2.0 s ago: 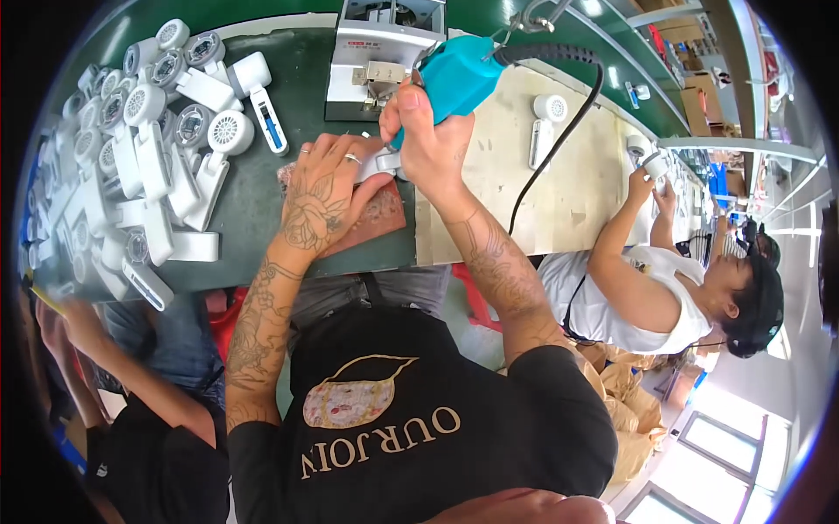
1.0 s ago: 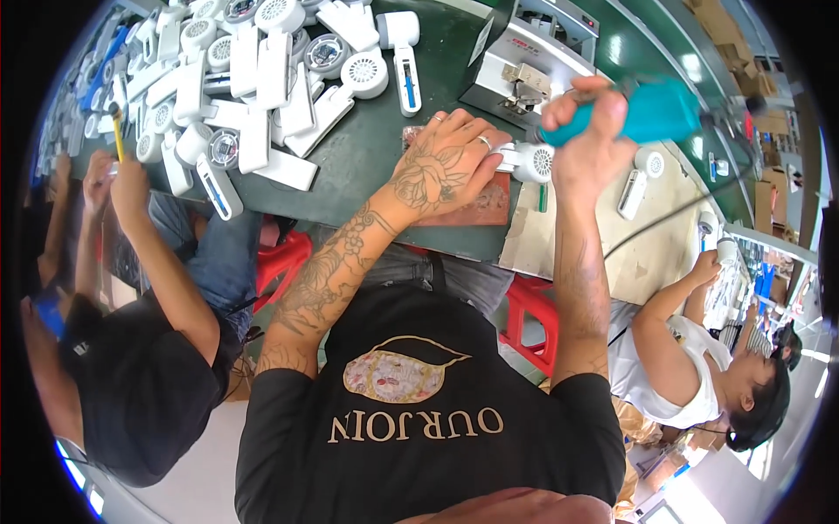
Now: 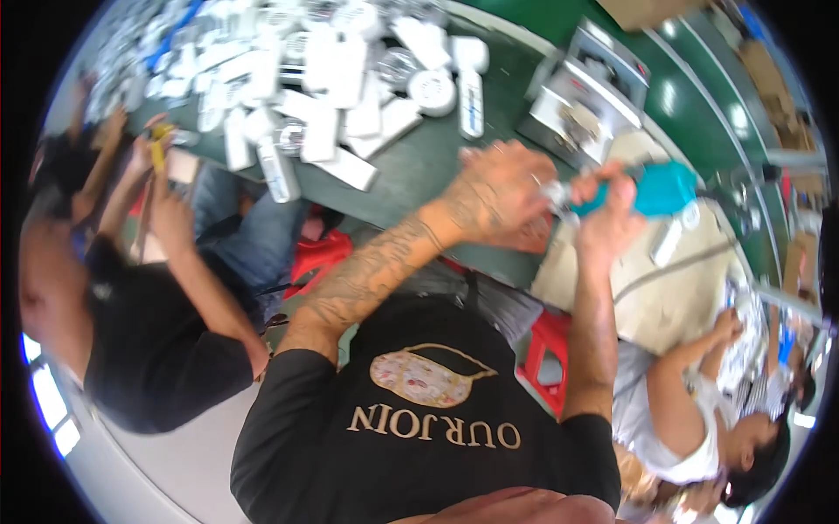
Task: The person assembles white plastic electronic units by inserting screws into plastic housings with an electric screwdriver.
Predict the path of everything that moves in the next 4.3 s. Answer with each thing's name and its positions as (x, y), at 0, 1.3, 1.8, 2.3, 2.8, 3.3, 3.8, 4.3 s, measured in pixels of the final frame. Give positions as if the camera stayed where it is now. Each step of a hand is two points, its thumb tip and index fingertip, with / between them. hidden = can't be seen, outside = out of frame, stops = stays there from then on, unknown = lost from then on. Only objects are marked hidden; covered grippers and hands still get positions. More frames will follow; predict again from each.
teal electric screwdriver: (642, 191) (634, 319) (646, 332) (654, 281) (674, 143) (648, 116) (643, 163) (640, 151)
white handheld fan: (676, 229) (676, 229) (670, 217) (559, 204) (553, 197) stops
left hand: (540, 203)/(548, 182) (660, 234)/(653, 205) (663, 232)/(663, 210) (541, 210)/(549, 195) (544, 203)/(542, 182) (544, 211)/(541, 178) stops
right hand: (621, 180)/(602, 173) (620, 325)/(608, 282) (626, 327)/(628, 299) (654, 293)/(622, 240) (669, 124)/(632, 104) (634, 98)/(610, 98) (628, 147)/(603, 140) (634, 133)/(602, 135)

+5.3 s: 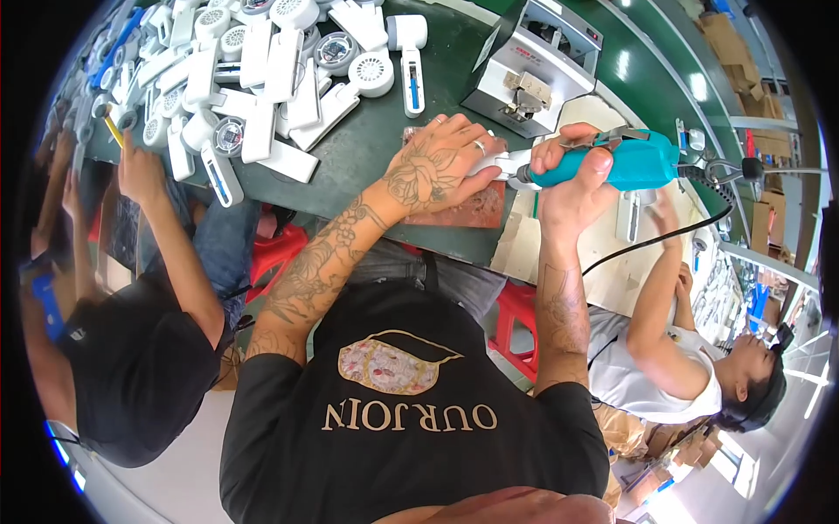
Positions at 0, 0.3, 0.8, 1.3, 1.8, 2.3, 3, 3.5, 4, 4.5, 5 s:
teal electric screwdriver: (611, 162) (615, 173) (599, 158) (654, 203) (663, 168) (633, 157) (589, 166) (581, 185) (557, 127) stops
white handheld fan: (506, 165) (503, 164) (498, 163) (505, 201) (176, 45) hidden hidden hidden hidden hidden hidden
left hand: (493, 174)/(496, 149) (493, 173)/(501, 147) (492, 172)/(498, 148) (484, 208)/(490, 190) (182, 45)/(166, 41) (327, 110)/(309, 72) (396, 188)/(379, 161) (398, 187)/(380, 166) (401, 187)/(385, 166) (399, 194)/(386, 172) (391, 194)/(377, 176)
right hand: (604, 154)/(565, 132) (615, 174)/(572, 142) (580, 162)/(555, 148) (686, 209)/(651, 161) (652, 141)/(637, 141) (610, 135)/(627, 127) (534, 161)/(570, 109) (574, 210)/(582, 115) (540, 253)/(543, 242) (429, 223)/(425, 221) (661, 240)/(664, 229)

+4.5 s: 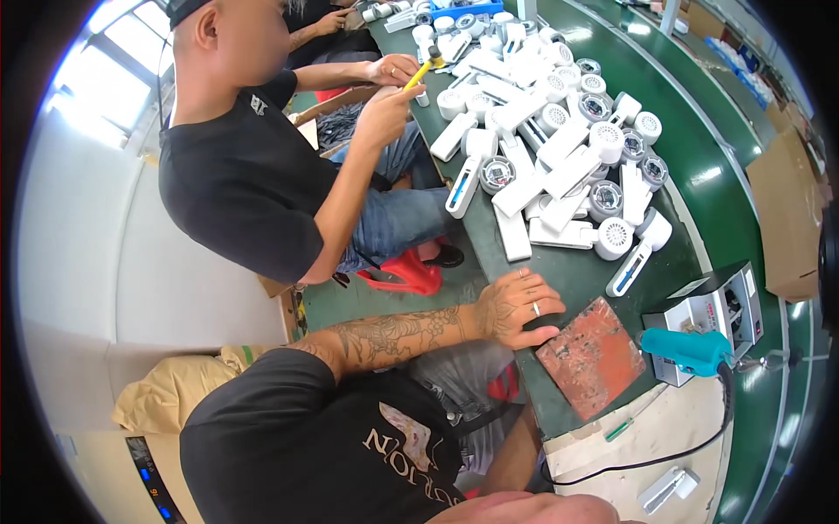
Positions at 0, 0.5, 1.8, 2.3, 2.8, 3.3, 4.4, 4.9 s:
right hand: (529, 373)/(528, 369) outside (663, 508)/(668, 503) (663, 505)/(669, 500) (664, 504)/(671, 499) (661, 507)/(668, 501) (661, 501)/(669, 494) (653, 499)/(665, 491)

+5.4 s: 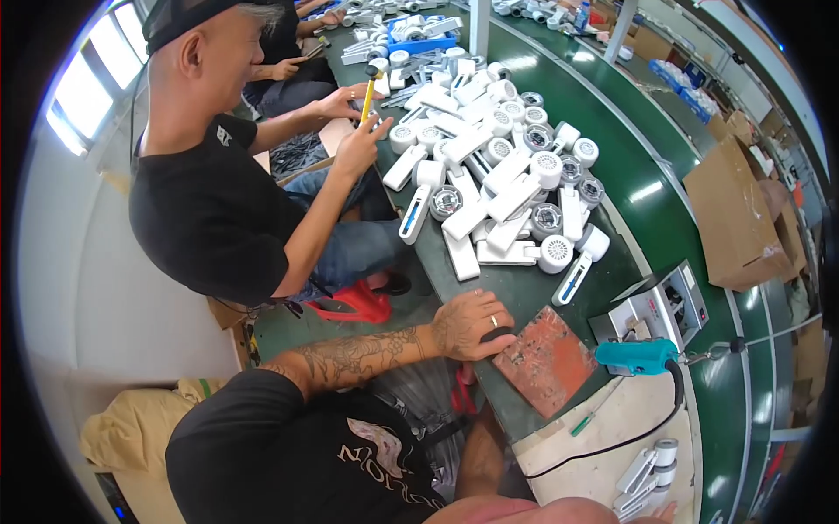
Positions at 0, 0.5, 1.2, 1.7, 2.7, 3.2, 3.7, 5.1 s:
teal electric screwdriver: (637, 355) (637, 355) (637, 355) (637, 355) (649, 424) outside (622, 519) (640, 377)
white handheld fan: (649, 461) (649, 461) (649, 461) (649, 461) (654, 460) (657, 460) (647, 464) (532, 402)
left hand: (509, 339)/(507, 325) (509, 342)/(506, 329) (503, 337)/(498, 328) (510, 347)/(505, 338) (538, 338)/(548, 331) (650, 468)/(653, 419) (642, 468)/(644, 454) (530, 416)/(548, 399)
right hand: (650, 510)/(663, 504) (605, 459)/(616, 455) (480, 369)/(483, 365) (464, 465)/(458, 450) (647, 464)/(660, 410) outside/(615, 512) outside/(629, 500) (554, 408)/(580, 385)

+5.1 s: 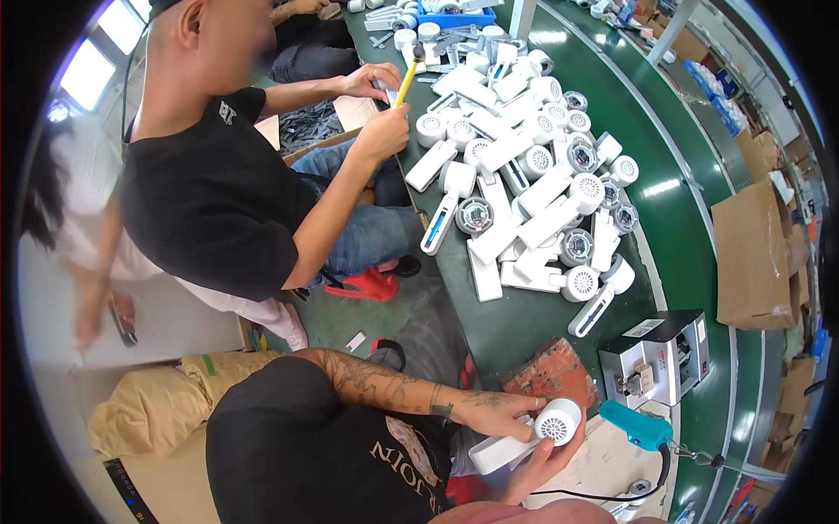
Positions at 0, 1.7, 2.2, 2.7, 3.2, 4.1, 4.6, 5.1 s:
white handheld fan: (536, 434) (540, 418) (539, 424) (532, 426) (531, 429) (549, 410) stops
white plastic handle cover: (498, 453) hidden hidden hidden hidden (564, 458) (546, 458) (535, 437)
left hand: (531, 438)/(548, 419) (535, 424)/(537, 432) (526, 440)/(531, 437) (517, 446)/(523, 439) (518, 446)/(521, 440) (546, 410)/(556, 416) (539, 430)/(561, 414) (546, 390)/(568, 411)
right hand: (554, 439)/(580, 411) (576, 444)/(583, 417) (566, 438)/(593, 410) (549, 437)/(585, 413) (546, 439)/(579, 415) (556, 461)/(577, 459) (530, 463)/(559, 463) (524, 438)/(559, 431)

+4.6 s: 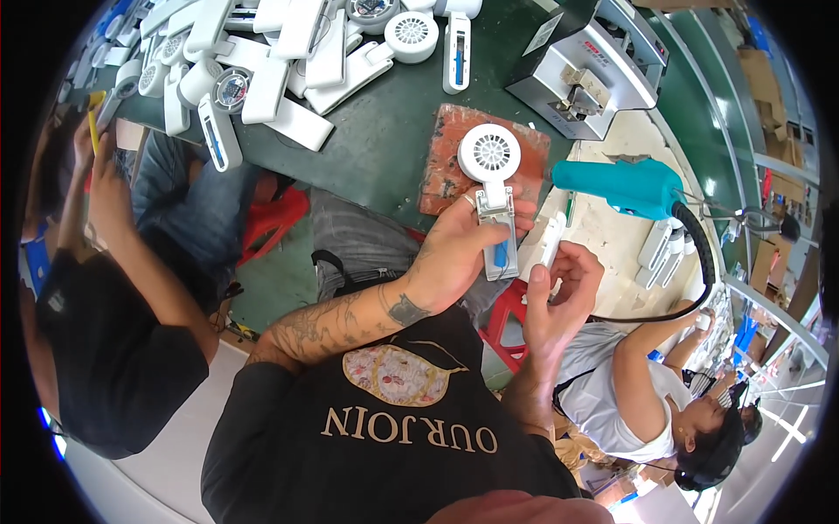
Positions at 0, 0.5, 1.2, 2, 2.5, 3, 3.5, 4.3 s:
teal electric screwdriver: (621, 185) (621, 185) (621, 185) (621, 185) (652, 182) (694, 261) (684, 117) (662, 161)
white handheld fan: (494, 193) (499, 193) (468, 167) (474, 154) (492, 165) (549, 182) (550, 173) (551, 171)
white plastic handle cover: (544, 249) (508, 238) (487, 221) (458, 184) (471, 174) hidden hidden hidden
left hand: (507, 227)/(520, 190) (474, 179)/(523, 181) (480, 179)/(502, 162) (482, 188)/(479, 160) (481, 183)/(481, 145) (542, 189)/(545, 160) (536, 185)/(553, 149) (538, 186)/(550, 148)
right hand: (531, 266)/(563, 245) (497, 247)/(529, 214) (469, 261)/(481, 249) (592, 199)/(633, 179) (643, 168)/(649, 139) (722, 275)/(687, 206) (675, 87)/(645, 75) (655, 141)/(622, 124)

